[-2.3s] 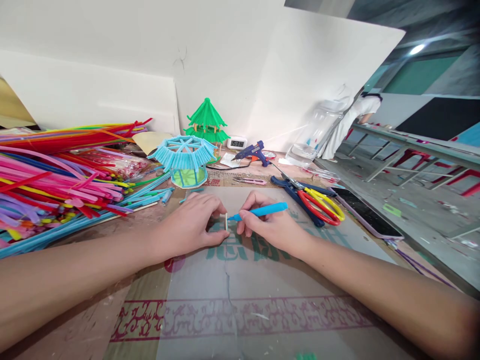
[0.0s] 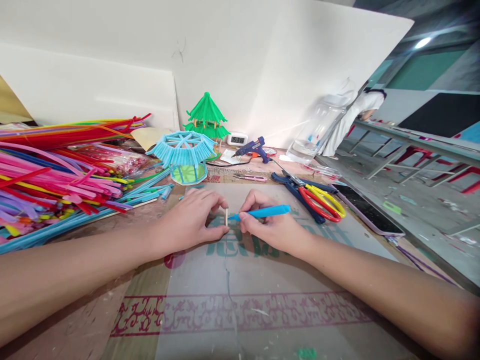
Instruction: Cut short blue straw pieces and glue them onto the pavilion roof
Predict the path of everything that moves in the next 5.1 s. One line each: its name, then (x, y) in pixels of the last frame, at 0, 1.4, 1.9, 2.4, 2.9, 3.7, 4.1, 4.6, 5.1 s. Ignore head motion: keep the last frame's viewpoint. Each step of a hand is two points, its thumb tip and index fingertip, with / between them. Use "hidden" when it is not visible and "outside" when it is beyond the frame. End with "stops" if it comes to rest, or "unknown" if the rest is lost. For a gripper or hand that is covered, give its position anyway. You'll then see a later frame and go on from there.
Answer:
right hand: (237, 216)/(245, 216) (238, 216)/(245, 217) (236, 213)/(243, 214) (236, 213)/(244, 215) (236, 208)/(242, 209) stops

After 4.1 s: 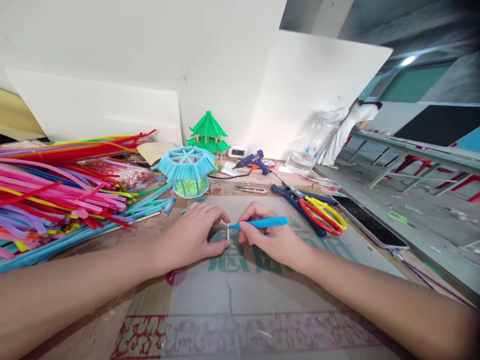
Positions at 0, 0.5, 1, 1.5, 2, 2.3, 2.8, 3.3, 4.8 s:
blue marker pen: (261, 224) (263, 223) (260, 223) (255, 224) (258, 225) (258, 226) (259, 225) (262, 225) (252, 229)
left hand: (227, 243)/(224, 227) (224, 245)/(225, 228) (222, 243)/(222, 230) (219, 239)/(222, 228) (219, 239)/(224, 227) (221, 241)/(225, 230) (221, 240)/(223, 230) (223, 238)/(224, 227) (217, 237)/(223, 225)
right hand: (237, 225)/(244, 226) (239, 221)/(243, 223) (240, 222)/(240, 224) (238, 227)/(238, 223) (238, 225)/(239, 221) (238, 226)/(239, 224) (240, 227)/(240, 224) (240, 226)/(244, 227) (238, 235)/(237, 232)

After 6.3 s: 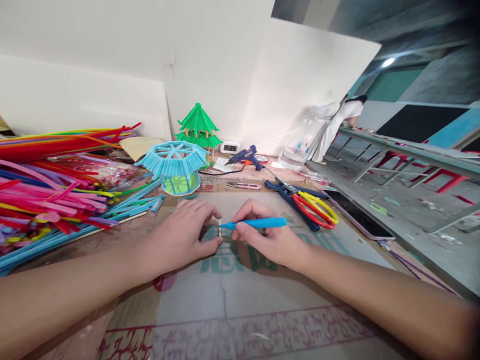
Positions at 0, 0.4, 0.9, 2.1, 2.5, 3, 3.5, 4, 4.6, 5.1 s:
right hand: (234, 228)/(237, 226) (231, 225)/(236, 225) (232, 227)/(238, 228) (231, 227)/(237, 229) (231, 228)/(237, 231) (234, 226)/(237, 229) (233, 226)/(236, 229) (232, 221)/(235, 222) stops

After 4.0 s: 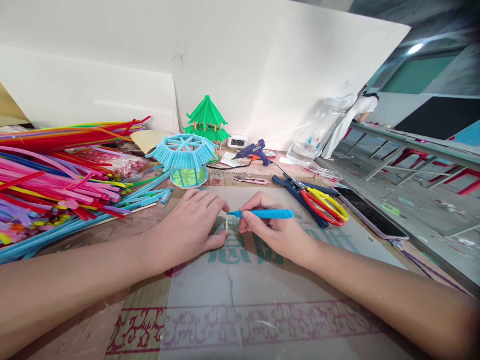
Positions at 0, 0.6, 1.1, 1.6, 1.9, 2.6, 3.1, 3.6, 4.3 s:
blue marker pen: (263, 214) (263, 212) (263, 210) (264, 210) (264, 213) (264, 208) (255, 214) (271, 206) (265, 211)
right hand: (241, 214)/(244, 215) (242, 212)/(244, 214) (242, 211)/(244, 213) (243, 210)/(244, 212) (240, 215)/(244, 218) (245, 213)/(242, 208) (236, 226)/(240, 209) (252, 203)/(243, 206) (242, 211)/(246, 210)

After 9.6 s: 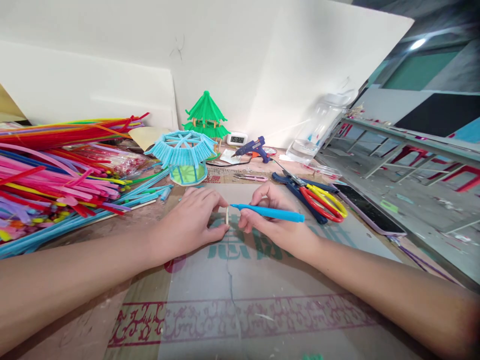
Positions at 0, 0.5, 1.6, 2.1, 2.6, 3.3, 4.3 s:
blue marker pen: (269, 212) (269, 209) (262, 218) stops
right hand: (242, 211)/(255, 205) (241, 212)/(244, 212) (239, 220)/(249, 221) (240, 220)/(249, 222) (239, 216)/(248, 217) stops

